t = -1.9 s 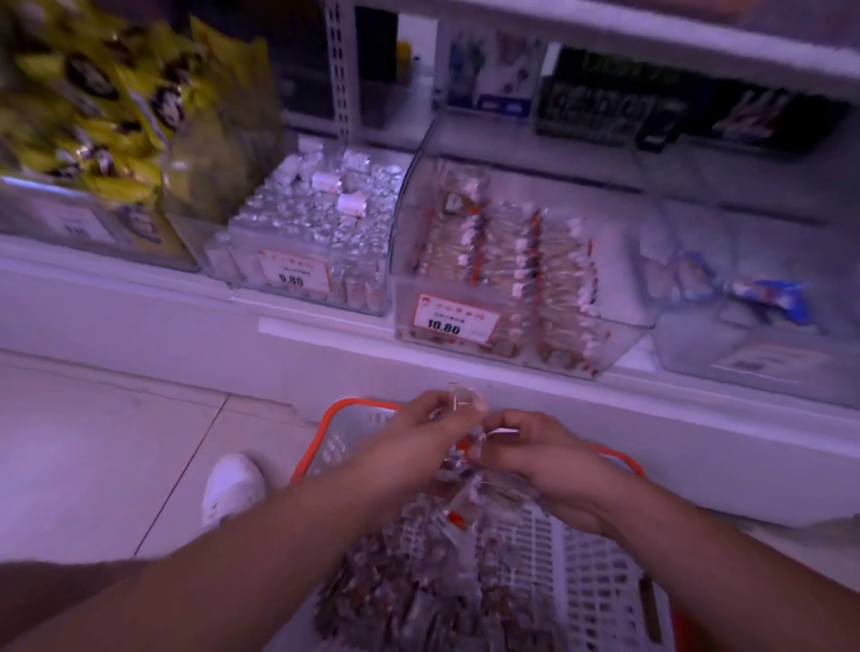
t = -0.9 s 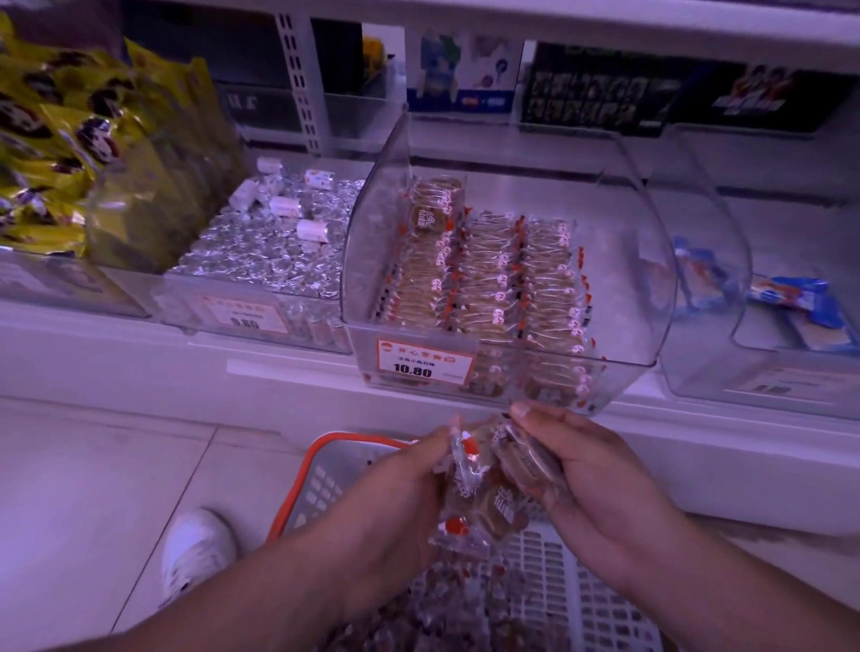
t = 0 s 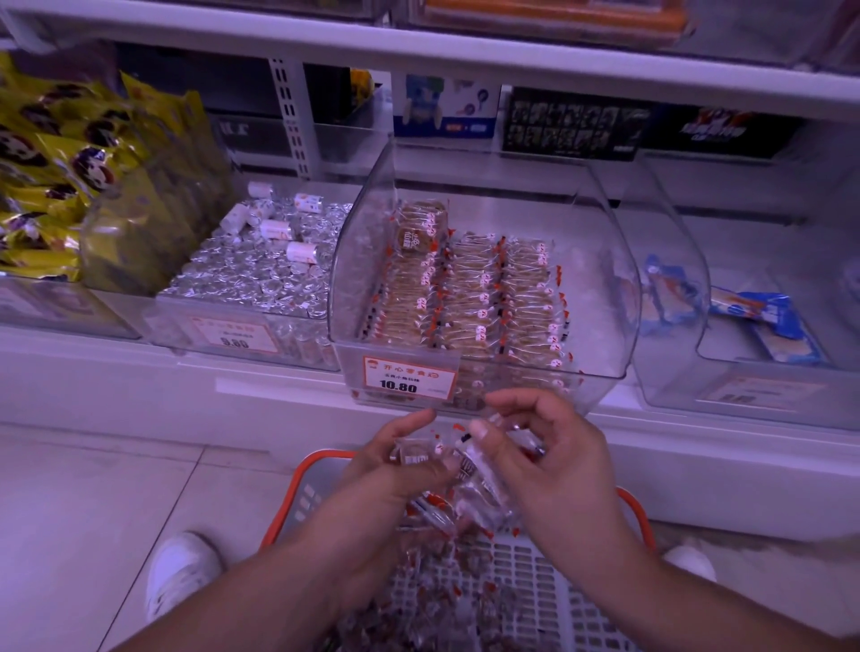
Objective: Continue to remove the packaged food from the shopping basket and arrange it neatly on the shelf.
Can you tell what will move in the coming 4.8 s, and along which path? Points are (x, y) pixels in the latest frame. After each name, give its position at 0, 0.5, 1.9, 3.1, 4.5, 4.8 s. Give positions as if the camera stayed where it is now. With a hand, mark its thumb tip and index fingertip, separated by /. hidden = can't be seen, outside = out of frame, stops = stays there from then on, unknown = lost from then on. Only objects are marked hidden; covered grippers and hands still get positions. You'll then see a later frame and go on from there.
bunch of clear-wrapped brown snacks: (454, 481) (451, 493) (449, 461) (436, 420) (404, 246) (406, 245)
left hand: (472, 472)/(451, 412) (475, 462)/(482, 440) (468, 446)/(425, 366) (403, 386)/(415, 344) (360, 308)/(331, 243) (358, 310)/(331, 243)
right hand: (471, 418)/(487, 403) (470, 417)/(473, 415) (464, 424)/(419, 423) (412, 464)/(386, 389) (393, 268)/(397, 212) (405, 280)/(414, 198)

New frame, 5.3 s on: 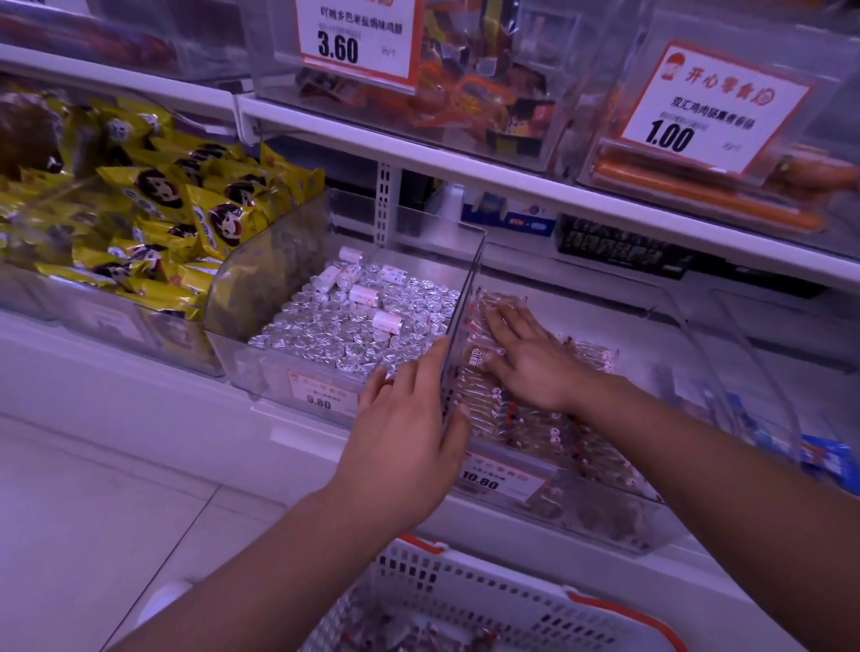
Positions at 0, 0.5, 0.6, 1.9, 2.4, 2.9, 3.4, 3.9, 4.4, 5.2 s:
bunch of clear-wrapped brown snacks: hidden hidden hidden outside outside outside outside (548, 592) (549, 585) (504, 573)
left hand: (462, 400)/(443, 332) (410, 509)/(427, 456) (379, 608)/(405, 561) outside outside outside (470, 588)/(483, 627) (510, 592)/(487, 539) (578, 623)/(556, 574) (519, 604)/(506, 559)
right hand: (484, 354)/(491, 306) (566, 418)/(542, 381) (486, 604)/(459, 594) outside outside outside outside/(483, 643) (596, 569)/(558, 541) (579, 523)/(549, 517) (582, 533)/(553, 530)

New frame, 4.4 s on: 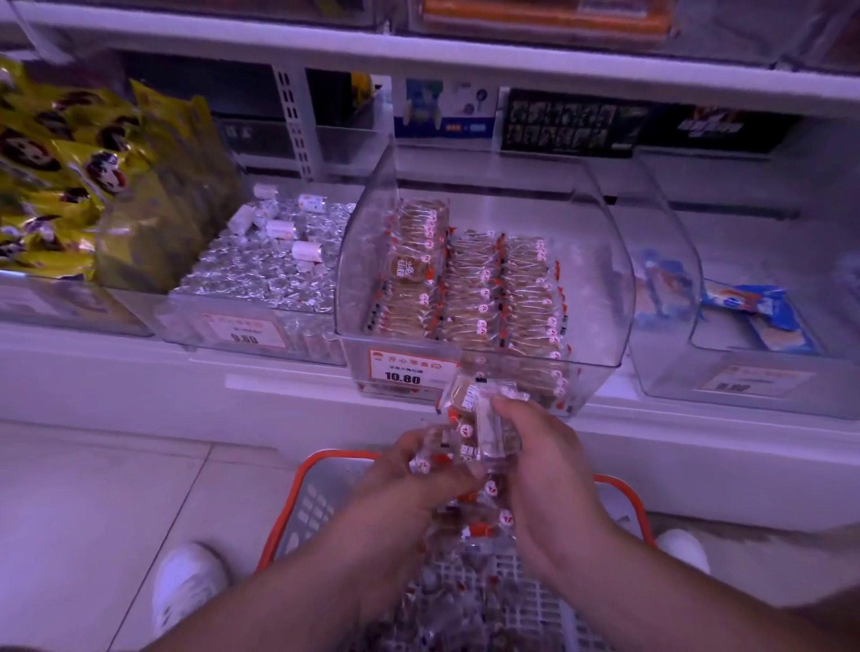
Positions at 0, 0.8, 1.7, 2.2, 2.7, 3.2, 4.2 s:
bunch of clear-wrapped brown snacks: (468, 454) (413, 451) (431, 456) (408, 454) (409, 449) (421, 459) (431, 457)
left hand: (488, 478)/(477, 445) (429, 472)/(425, 440) (439, 442)/(441, 421) (427, 443)/(430, 420) (432, 451)/(434, 416) (440, 456)/(442, 423) (462, 458)/(442, 428)
right hand: (489, 397)/(468, 398) (481, 401)/(458, 405) (482, 430)/(473, 379) (470, 437)/(456, 390) (492, 404)/(520, 393) (469, 433)/(447, 414) (435, 455)/(431, 441)

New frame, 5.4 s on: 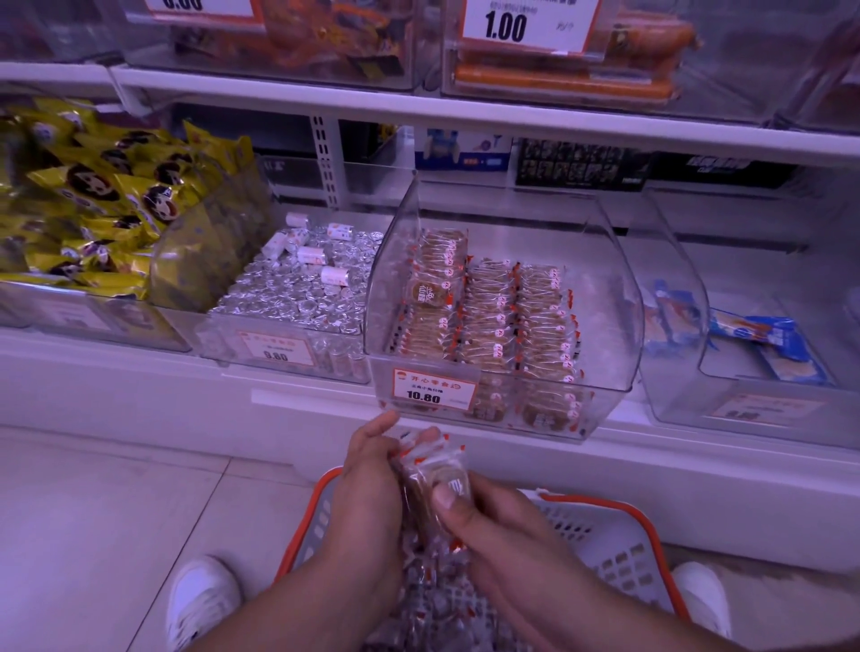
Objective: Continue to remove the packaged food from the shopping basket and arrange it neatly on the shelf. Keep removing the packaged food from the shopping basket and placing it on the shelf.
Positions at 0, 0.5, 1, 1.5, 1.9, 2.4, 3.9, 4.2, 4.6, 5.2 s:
bunch of clear-wrapped brown snacks: (433, 487) (429, 385) (420, 317) (424, 307) (423, 305) (425, 318) stops
bunch of clear-wrapped brown snacks: hidden hidden hidden hidden hidden hidden outside (404, 629) (415, 531) (459, 478)
left hand: (397, 434)/(416, 412) (351, 302)/(408, 299) (346, 294)/(343, 276) (370, 319)/(360, 290) (377, 328)/(364, 292) (370, 343)/(360, 296) (306, 615)/(324, 571) (305, 578)/(325, 543) (407, 594)/(402, 493) (444, 466)/(437, 438)
right hand: (423, 486)/(405, 462) (402, 443)/(402, 388) (405, 342)/(421, 265) (409, 339)/(423, 264) (408, 333)/(420, 264) (422, 312)/(424, 244) outside/(382, 635) (398, 650)/(400, 643) (421, 536)/(411, 519) (448, 498)/(450, 485)

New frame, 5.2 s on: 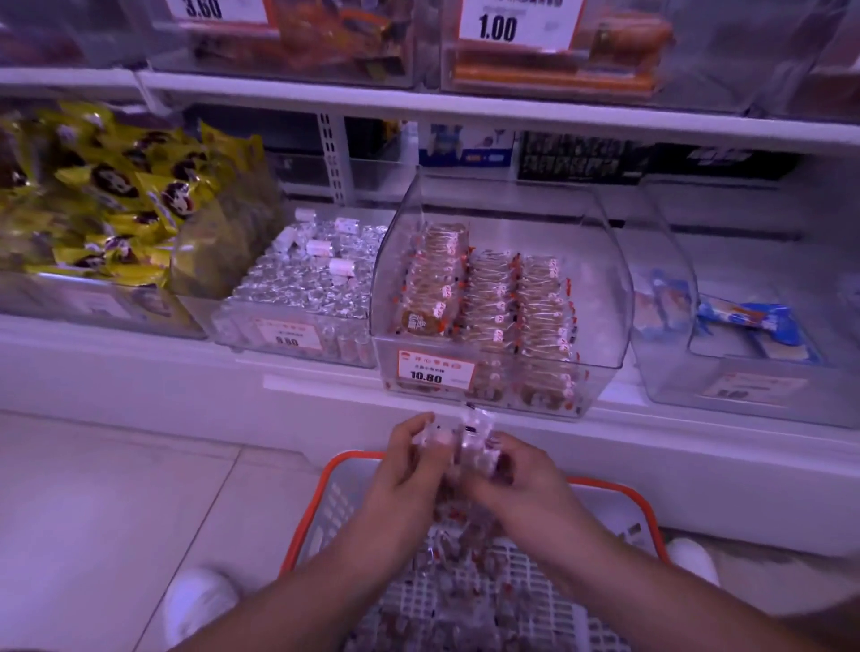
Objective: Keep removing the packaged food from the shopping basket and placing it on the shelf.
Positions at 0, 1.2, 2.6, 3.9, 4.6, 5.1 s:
bunch of clear-wrapped brown snacks: (460, 450) (454, 441) (427, 426) (426, 432) (455, 417) (466, 340)
left hand: (446, 439)/(438, 415) (427, 404)/(441, 416) (418, 412)/(391, 375) (447, 422)/(426, 368) (450, 411)/(448, 367) (381, 331)/(396, 291)
right hand: (449, 468)/(452, 457) (470, 420)/(460, 418) (453, 432)/(446, 451) (467, 438)/(474, 380) (487, 415)/(432, 391) (484, 349)/(447, 328)

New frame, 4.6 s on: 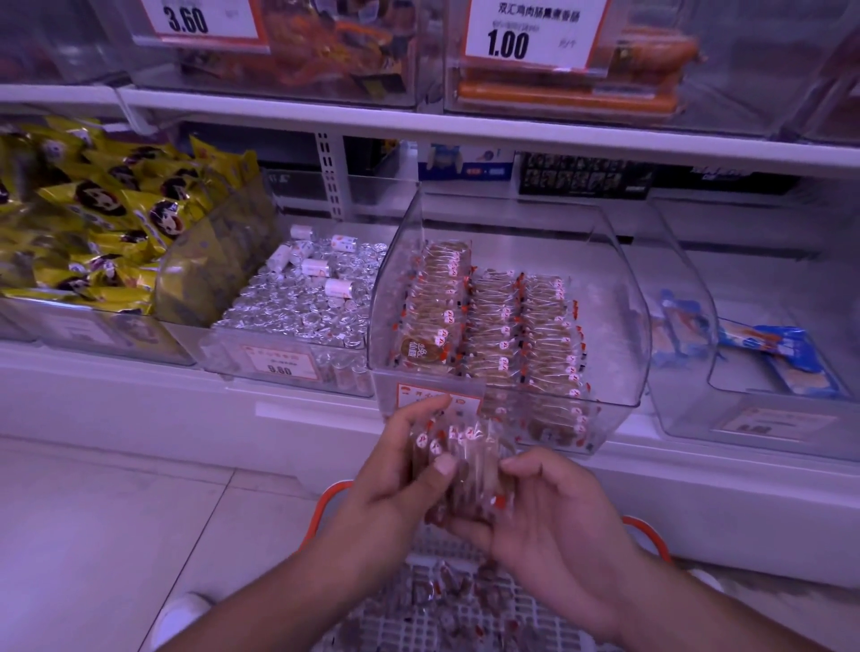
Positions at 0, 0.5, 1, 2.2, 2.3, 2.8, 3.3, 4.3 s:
bunch of clear-wrapped brown snacks: (461, 464) (473, 385) (421, 347) stops
small clear-wrapped snack packet: hidden hidden hidden (442, 336) (458, 327) (499, 266) stops
left hand: (455, 458)/(452, 406) (379, 378)/(396, 327) (347, 341)/(354, 312) (379, 388)/(386, 306) (377, 385)/(390, 315) (401, 397)/(404, 355) (408, 404)/(408, 372) (406, 394)/(401, 377)
right hand: (496, 463)/(434, 434) (494, 396)/(452, 368) (414, 360)/(411, 311) (445, 331)/(435, 342) (474, 319)/(473, 339) (516, 256)/(506, 251) (509, 259)/(512, 257) (503, 256)/(513, 256)

